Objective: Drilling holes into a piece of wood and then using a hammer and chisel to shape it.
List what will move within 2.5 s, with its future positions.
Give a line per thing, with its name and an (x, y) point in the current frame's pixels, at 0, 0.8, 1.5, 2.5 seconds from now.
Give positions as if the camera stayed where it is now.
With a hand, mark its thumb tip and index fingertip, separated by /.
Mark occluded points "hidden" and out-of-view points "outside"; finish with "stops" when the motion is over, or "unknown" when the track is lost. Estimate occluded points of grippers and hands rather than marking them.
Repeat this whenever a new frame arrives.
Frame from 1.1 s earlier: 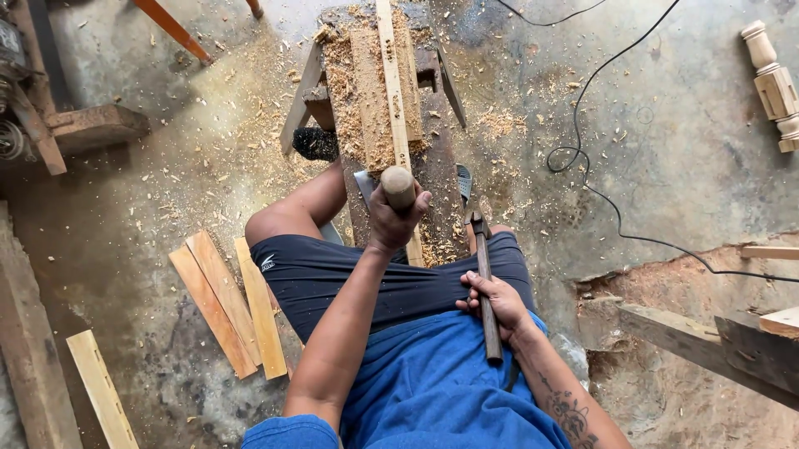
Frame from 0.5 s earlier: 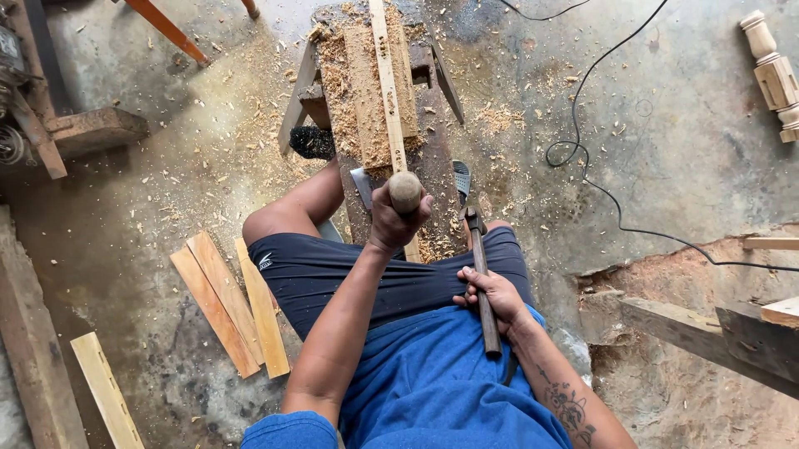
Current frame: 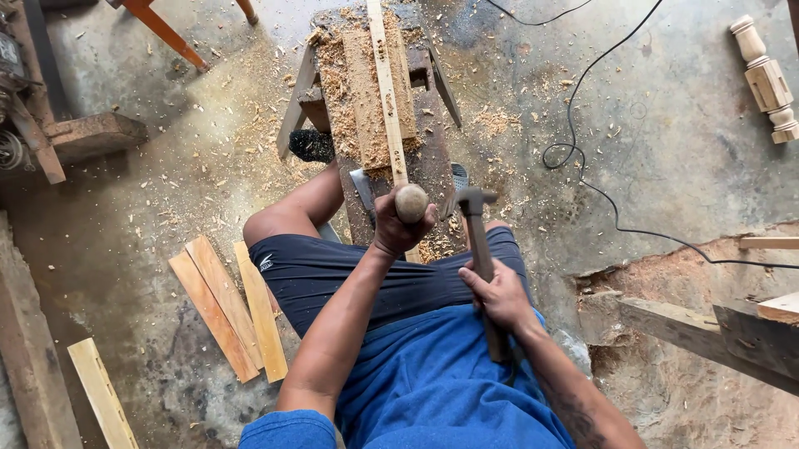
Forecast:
chisel with round wooden handle: (409, 206) (405, 205) (405, 169) (404, 192)
claw hammer with dark handle: (481, 254) (467, 238) (480, 247) (508, 264)
left hand: (434, 207)/(422, 193) (440, 222)/(430, 209) (431, 174)/(423, 177) (432, 194)/(424, 193)
right hand: (464, 272)/(466, 272) (480, 278)/(495, 264) (481, 279)/(496, 282) (500, 292)/(505, 301)

